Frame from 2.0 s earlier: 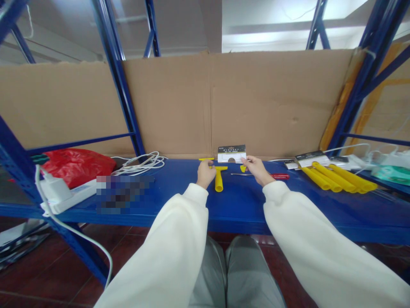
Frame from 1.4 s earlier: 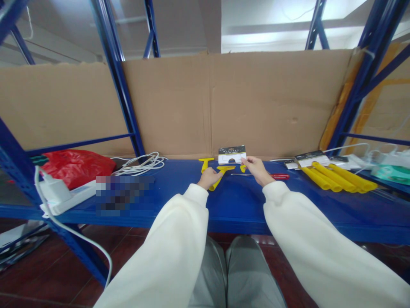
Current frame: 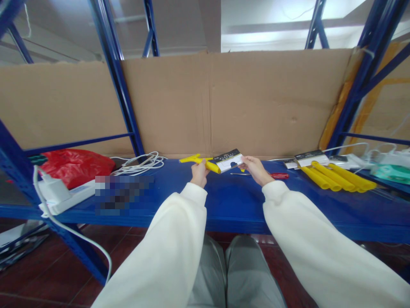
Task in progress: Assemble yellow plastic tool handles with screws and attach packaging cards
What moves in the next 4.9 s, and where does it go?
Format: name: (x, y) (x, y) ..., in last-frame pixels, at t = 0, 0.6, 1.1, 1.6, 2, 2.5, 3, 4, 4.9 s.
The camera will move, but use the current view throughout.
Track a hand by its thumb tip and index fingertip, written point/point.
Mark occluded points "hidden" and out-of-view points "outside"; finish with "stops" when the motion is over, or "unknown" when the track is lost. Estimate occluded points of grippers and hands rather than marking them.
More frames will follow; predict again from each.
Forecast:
yellow T-shaped scraper: (208, 164) (223, 169) (227, 172) (232, 173) (233, 176) (237, 179) (243, 177) (231, 181) (232, 181)
left hand: (205, 159)/(204, 158) (212, 161)/(210, 158) (216, 156)/(216, 157) (218, 162)/(218, 160) (209, 156)/(216, 157) (209, 154)/(218, 160) (222, 163)/(219, 171) (234, 176)/(228, 163) (235, 176)/(230, 156)
right hand: (236, 155)/(238, 161) (230, 160)/(231, 164) (230, 161)/(231, 164) (231, 160)/(233, 164) (231, 160)/(233, 164) (233, 158)/(235, 162) (239, 155)/(241, 160) (231, 165)/(235, 164) (235, 164)/(242, 163)

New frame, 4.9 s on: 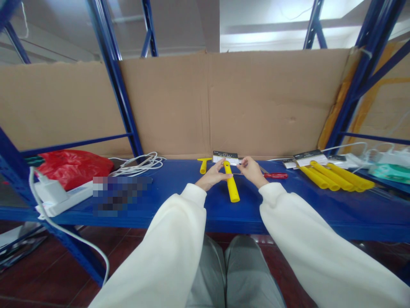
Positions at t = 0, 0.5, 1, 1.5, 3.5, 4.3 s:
yellow T-shaped scraper: (231, 181) (235, 181) (241, 181) (242, 181) hidden (336, 170)
black and white packaging card: (225, 158) (224, 158) (225, 159) (224, 158) hidden (325, 155)
left hand: (234, 176)/(229, 157) (236, 180)/(231, 157) (233, 181)/(227, 157) (230, 181)/(227, 157) (216, 171)/(220, 164) (208, 175)/(208, 172)
right hand: (234, 165)/(241, 163) (227, 172)/(231, 162) (230, 175)/(230, 167) (232, 177)/(222, 168) unknown

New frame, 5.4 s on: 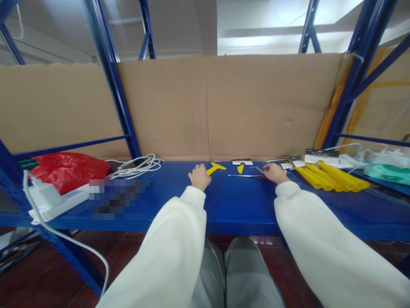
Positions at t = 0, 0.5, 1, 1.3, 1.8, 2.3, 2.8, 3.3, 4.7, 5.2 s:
yellow T-shaped scraper handle: (211, 170) (211, 170) (211, 171) (211, 171) (211, 174) (211, 175) stops
gray metal scraper blade: (259, 169) (259, 170) (259, 170) (260, 171) (261, 171) (261, 170) (259, 170) hidden (232, 171) (231, 172)
red-handled screwdriver: (259, 176) (259, 176) (259, 176) (262, 177) (266, 178) (279, 182) stops
left hand: (205, 176)/(205, 169) (205, 174)/(208, 171) (205, 175)/(208, 171) (205, 177)/(208, 172) (203, 173)/(202, 172) (211, 178)/(216, 171) (220, 179)/(214, 172) (217, 179)/(222, 172) (222, 177)/(226, 170) (223, 176)/(227, 169)
right hand: (264, 171)/(260, 168) (259, 171)/(259, 169) (261, 172)/(259, 171) (261, 171)/(260, 171) (267, 173)/(262, 172) (260, 170)/(264, 174) (253, 168)/(264, 167) unknown

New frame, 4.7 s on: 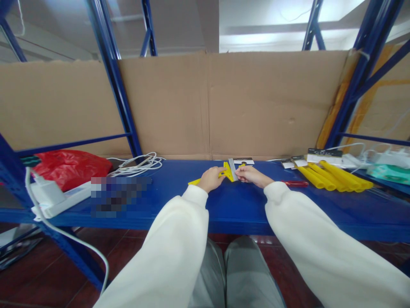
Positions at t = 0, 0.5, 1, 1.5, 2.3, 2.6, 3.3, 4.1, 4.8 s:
gray metal scraper blade: (233, 169) (232, 171) (233, 173) (229, 174) (229, 177) (228, 177) (229, 178) (230, 179) hidden
small yellow clamp plate: (242, 166) (242, 166) (242, 166) (242, 166) (241, 168) (241, 167) (239, 171) (240, 167) (232, 172)
left hand: (223, 175)/(227, 169) (224, 175)/(228, 168) (224, 176)/(230, 171) (223, 177)/(228, 174) (218, 181)/(227, 178) (219, 180)/(226, 179) (220, 180)/(226, 179) (219, 182)/(227, 174) (220, 181)/(225, 174)
right hand: (234, 174)/(238, 175) (232, 174)/(237, 177) (231, 174)/(236, 176) (240, 169)/(240, 172) (240, 170)/(236, 168) (238, 172)/(236, 173) (243, 173)/(243, 175) (243, 166)/(243, 168) (231, 169)/(230, 168)

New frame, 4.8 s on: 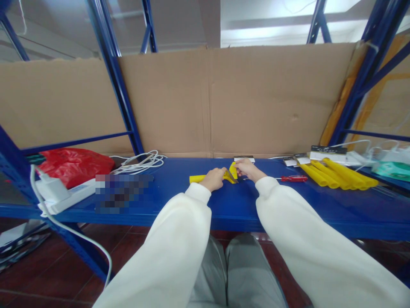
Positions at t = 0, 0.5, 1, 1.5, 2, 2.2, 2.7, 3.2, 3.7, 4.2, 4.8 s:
left hand: (221, 179)/(226, 172) (220, 180)/(227, 172) (220, 180)/(230, 170) (220, 179)/(229, 175) (225, 175)/(234, 175) (225, 175)/(236, 175) (225, 176)/(236, 174) (227, 177)/(237, 174) (225, 178)/(233, 174) stops
right hand: (232, 167)/(231, 166) (230, 169)/(228, 167) (229, 170)/(227, 167) (234, 166)/(231, 163) (233, 167)/(233, 165) (234, 167)/(233, 165) (233, 166)/(231, 165) (233, 165)/(230, 167) (254, 167)/(251, 163) (250, 166)/(247, 163) (255, 172)/(245, 169)

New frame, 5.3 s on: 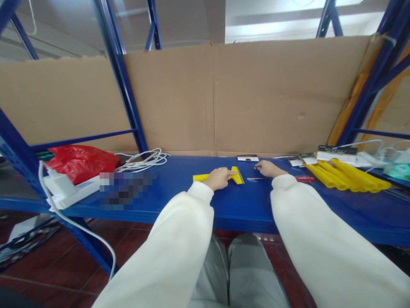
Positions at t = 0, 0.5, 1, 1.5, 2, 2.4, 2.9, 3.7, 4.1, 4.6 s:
small yellow clamp plate: (237, 175) (238, 175) (237, 176) (238, 176) (238, 175) (239, 170) (238, 168) (222, 156) (230, 170) (230, 168)
small metal screw: (256, 168) (256, 168) (253, 169) (240, 169) (240, 165) (242, 162) (243, 160) (241, 160) (237, 168) (237, 169)
left hand: (228, 177)/(234, 173) (229, 177)/(236, 173) (228, 177)/(235, 174) (229, 176)/(236, 175) (230, 176)/(237, 173) (229, 172)/(237, 168) (230, 172)/(237, 167) (223, 161)/(224, 155) (227, 174)/(232, 170) (228, 173)/(233, 169)
right hand: (258, 168)/(252, 168) (256, 169)/(254, 171) (251, 169)/(253, 171) (235, 169)/(240, 171) (236, 165)/(241, 167) (237, 161)/(243, 163) (239, 158)/(244, 162) (237, 158)/(242, 161) (233, 168)/(237, 170) (232, 170)/(238, 171)

